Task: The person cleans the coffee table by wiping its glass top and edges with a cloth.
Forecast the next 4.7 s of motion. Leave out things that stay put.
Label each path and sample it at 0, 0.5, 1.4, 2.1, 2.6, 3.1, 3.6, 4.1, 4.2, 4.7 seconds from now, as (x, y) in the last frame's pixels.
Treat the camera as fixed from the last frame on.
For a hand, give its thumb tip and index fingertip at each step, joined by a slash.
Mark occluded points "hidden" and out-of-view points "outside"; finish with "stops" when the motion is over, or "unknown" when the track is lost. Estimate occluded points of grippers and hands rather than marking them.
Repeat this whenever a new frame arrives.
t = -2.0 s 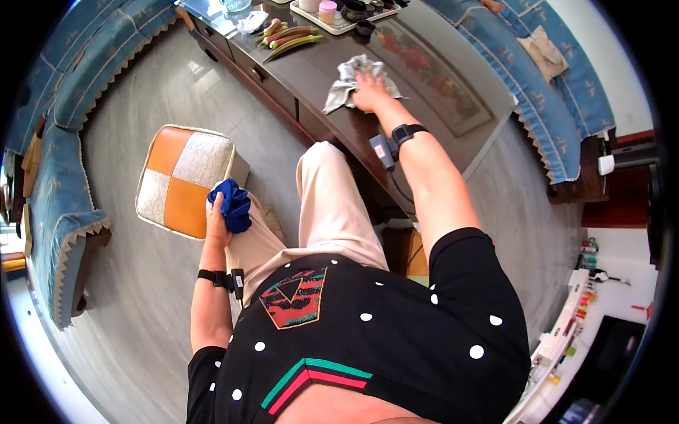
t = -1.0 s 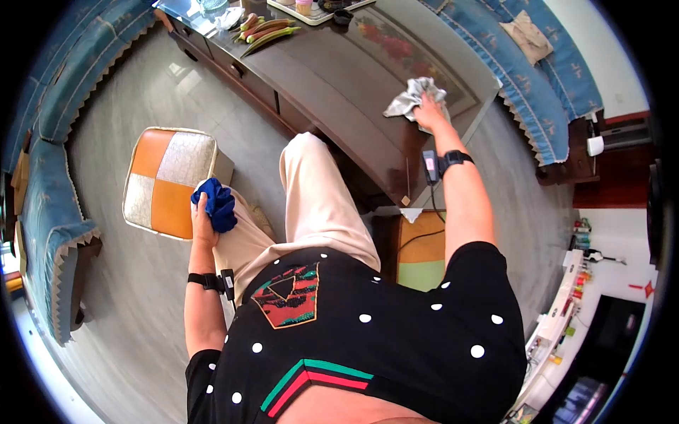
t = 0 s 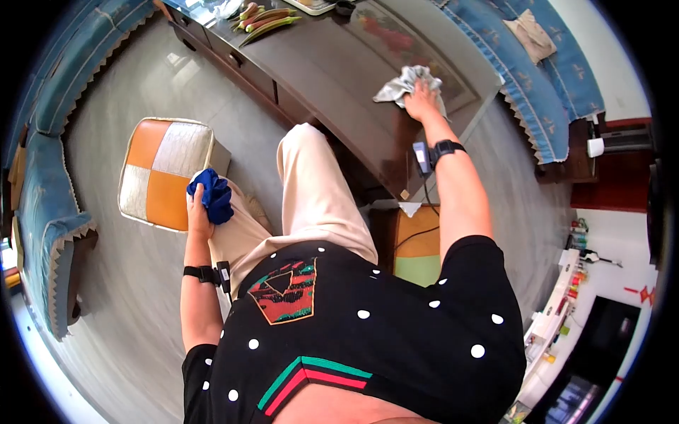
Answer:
light grey cloth: (408, 86) (346, 129) (366, 124) (296, 68) (366, 136) (340, 112) (265, 55) (296, 56) (326, 61) (414, 124)
right hand: (404, 94)/(418, 78) (353, 148)/(347, 122) (357, 152)/(374, 115) (276, 76)/(298, 56) (362, 159)/(360, 136) (336, 129)/(332, 110) (263, 65)/(258, 49) (284, 71)/(301, 44) (315, 75)/(334, 50) (406, 133)/(421, 115)

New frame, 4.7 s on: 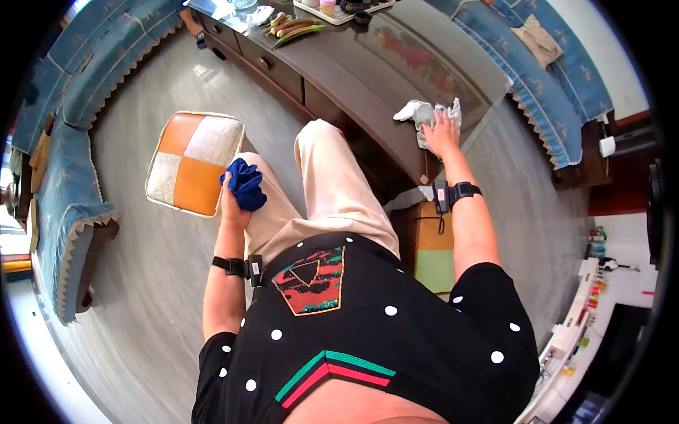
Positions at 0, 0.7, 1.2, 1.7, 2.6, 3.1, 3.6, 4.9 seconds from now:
light grey cloth: (430, 118) (428, 116) (401, 109) (365, 112) (344, 95) (409, 112) (461, 84) (452, 73)
dark blue cloth: (246, 184) (210, 238) (225, 242) (221, 235) (211, 216) (281, 213) (280, 203) (290, 188)
left hand: (228, 171)/(242, 164) (195, 228)/(206, 214) (207, 226)/(225, 214) (206, 221)/(219, 214) (200, 202)/(216, 197) (272, 193)/(297, 204) (274, 182)/(296, 195) (287, 166)/(312, 186)
right hand: (423, 126)/(435, 110) (419, 120)/(434, 106) (396, 119)/(407, 90) (366, 136)/(361, 107) (351, 113)/(336, 98) (406, 142)/(411, 117) (456, 94)/(464, 83) (449, 83)/(455, 72)

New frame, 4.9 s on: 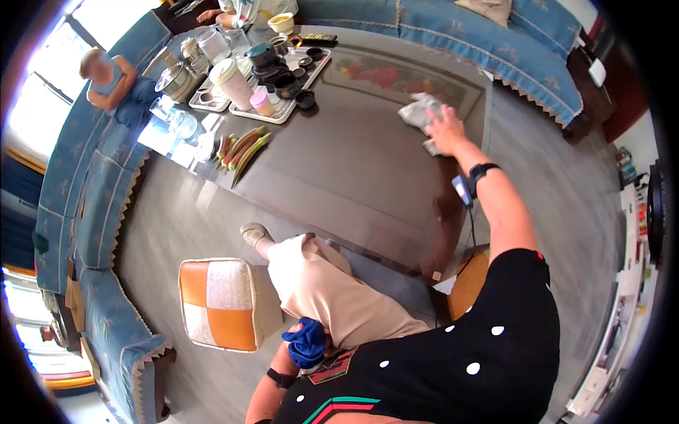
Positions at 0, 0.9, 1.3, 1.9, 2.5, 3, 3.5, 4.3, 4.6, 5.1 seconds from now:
light grey cloth: (426, 116) (337, 182) (442, 122) (382, 81) (348, 182) (463, 130) (333, 175) (449, 117) (463, 98) (484, 108)
right hand: (428, 129)/(429, 110) (353, 205)/(337, 183) (445, 136)/(447, 117) (376, 88)/(382, 74) (364, 204)/(351, 181) (462, 138)/(467, 122) (345, 198)/(334, 175) (451, 125)/(457, 112) (465, 106)/(472, 97) (483, 111)/(492, 117)

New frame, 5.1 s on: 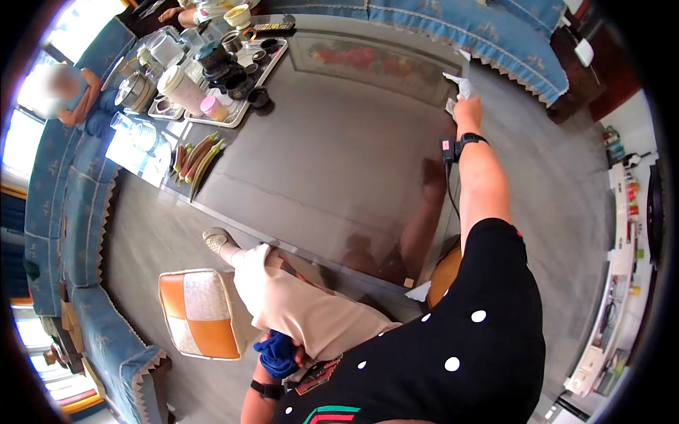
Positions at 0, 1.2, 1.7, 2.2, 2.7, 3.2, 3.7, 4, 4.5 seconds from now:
light grey cloth: (460, 91) (452, 233) (392, 226) (413, 122) (443, 82) (404, 177) (385, 181) (418, 105) (429, 93)
right hand: (459, 95)/(469, 101) (452, 237)/(454, 230) (403, 245)/(412, 219) (419, 130)/(421, 112) (448, 89)/(456, 78) (412, 190)/(416, 166) (395, 194)/(398, 166) (423, 113)/(431, 94) (433, 101)/(440, 86)

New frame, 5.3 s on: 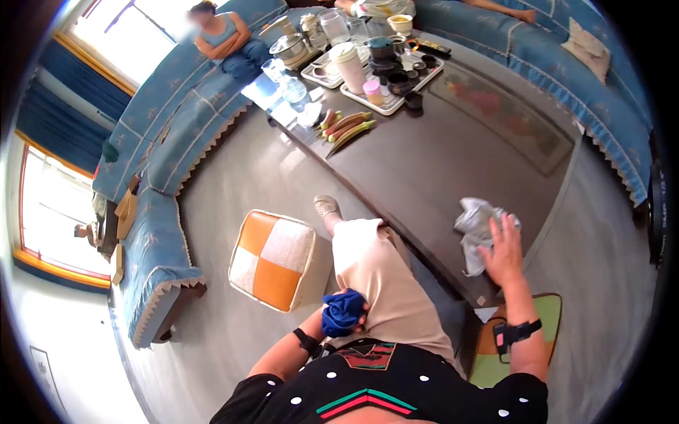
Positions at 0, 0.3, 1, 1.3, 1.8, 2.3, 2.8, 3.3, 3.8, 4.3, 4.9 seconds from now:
light grey cloth: (481, 229) (526, 165) (438, 214) (497, 217) (509, 150) (419, 197) (504, 212) (488, 138) (400, 138) (449, 202) (453, 137)
right hand: (483, 248)/(494, 219) (524, 175)/(536, 159) (448, 233)/(452, 203) (504, 236)/(512, 208) (510, 161)/(521, 146) (426, 215)/(430, 187) (507, 227)/(517, 204) (484, 147)/(496, 132) (396, 156)/(404, 130) (454, 221)/(458, 194) (446, 150)/(452, 129)

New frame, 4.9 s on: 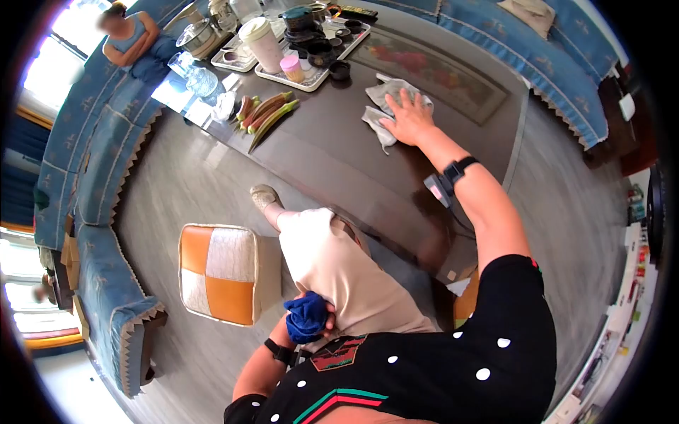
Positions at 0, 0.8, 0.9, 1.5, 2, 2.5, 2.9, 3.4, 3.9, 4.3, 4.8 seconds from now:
light grey cloth: (390, 105) (457, 71) (486, 89) (486, 180) (421, 142) (499, 110) (490, 160) (420, 191) (447, 85) (371, 90) (318, 130)
right hand: (384, 121)/(388, 96) (450, 75)/(459, 66) (483, 93)/(491, 85) (480, 201)/(488, 180) (420, 161)/(419, 136) (495, 114)/(507, 107) (483, 172)/(495, 156) (422, 215)/(419, 186) (440, 88)/(449, 78) (358, 102)/(367, 85) (306, 150)/(309, 131)

